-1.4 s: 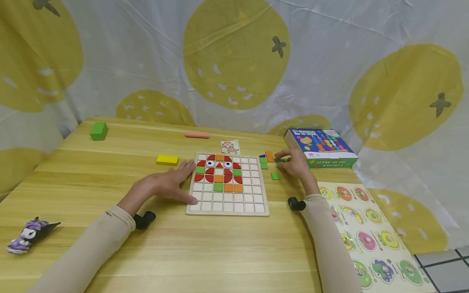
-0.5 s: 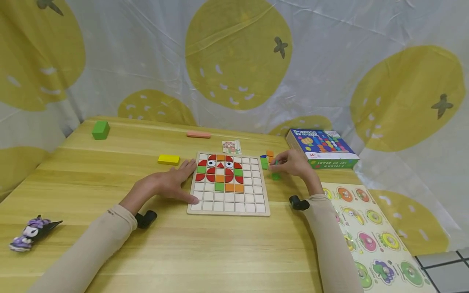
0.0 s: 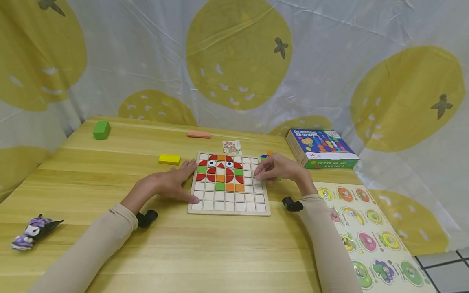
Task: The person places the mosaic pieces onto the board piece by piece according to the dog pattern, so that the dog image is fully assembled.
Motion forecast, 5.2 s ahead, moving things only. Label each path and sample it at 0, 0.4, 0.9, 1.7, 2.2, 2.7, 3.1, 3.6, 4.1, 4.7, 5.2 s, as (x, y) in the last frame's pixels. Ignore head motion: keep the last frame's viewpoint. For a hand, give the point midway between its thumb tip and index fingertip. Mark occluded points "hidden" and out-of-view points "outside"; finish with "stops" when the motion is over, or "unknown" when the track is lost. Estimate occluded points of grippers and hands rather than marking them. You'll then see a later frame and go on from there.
teal quarter-circle tile: (257, 181) (249, 184) (249, 186) stops
blue semicircle tile: (263, 156) (263, 156) (263, 156) (263, 156) (263, 156) (263, 156) (264, 155) (265, 158) (266, 159) (259, 182) (258, 190)
right hand: (252, 178) (246, 184) (242, 186) (242, 185) (243, 182) (262, 156) (261, 156) (262, 159) (263, 160) (254, 180) (253, 187)

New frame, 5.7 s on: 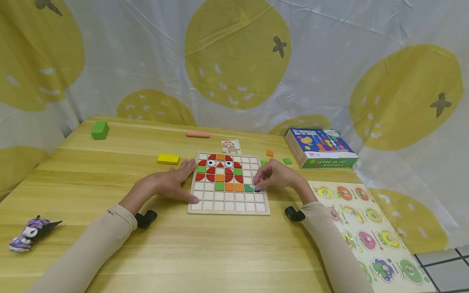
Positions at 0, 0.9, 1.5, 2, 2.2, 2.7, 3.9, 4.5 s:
green square tile: (264, 163) (264, 163) (265, 166) (249, 173) (233, 185) (220, 195) stops
right hand: (251, 186) (262, 164) (262, 166) (246, 170) (230, 180) (217, 193) (258, 162) (269, 164)

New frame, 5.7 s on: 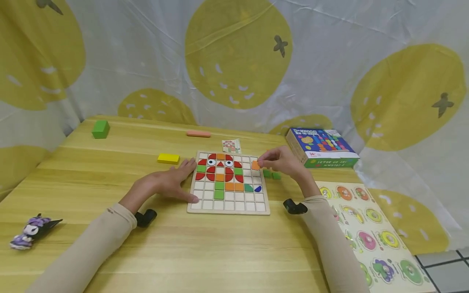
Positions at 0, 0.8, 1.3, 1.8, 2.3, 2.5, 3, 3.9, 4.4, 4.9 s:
orange square tile: (256, 165) (231, 195) stops
orange square tile: (270, 153) (270, 153) (270, 153) (270, 153) (270, 153) (269, 154) (269, 158) (246, 177) (241, 195) (239, 196)
right hand: (254, 164) (228, 192) (226, 192) (255, 158) (265, 152) (266, 155) (267, 158) (244, 174) (238, 191) (236, 195)

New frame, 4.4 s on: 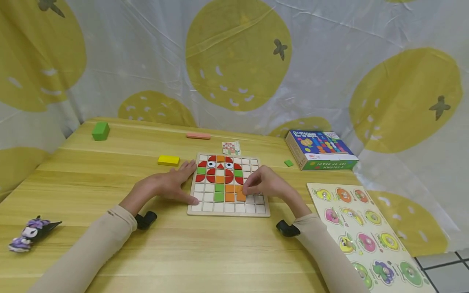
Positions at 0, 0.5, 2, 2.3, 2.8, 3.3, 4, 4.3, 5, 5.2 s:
green square tile: hidden hidden (268, 178) (268, 178) (264, 181) (250, 195) stops
right hand: (238, 192) (236, 196) (264, 180) (264, 180) (260, 178) (248, 191) (246, 195) (247, 193) (259, 181) (267, 178)

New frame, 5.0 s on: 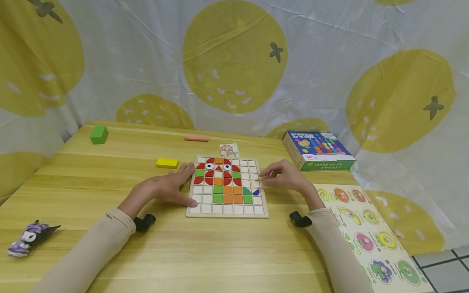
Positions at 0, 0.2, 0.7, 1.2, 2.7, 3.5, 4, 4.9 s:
green square tile: hidden (272, 178) (274, 179) (274, 180) (218, 208) stops
green square tile: (287, 164) (287, 164) (287, 164) (287, 164) (287, 164) (287, 164) (287, 164) (276, 177)
right hand: (257, 182) (265, 179) (271, 181) (272, 181) (216, 206) (235, 183) (277, 163) (273, 178)

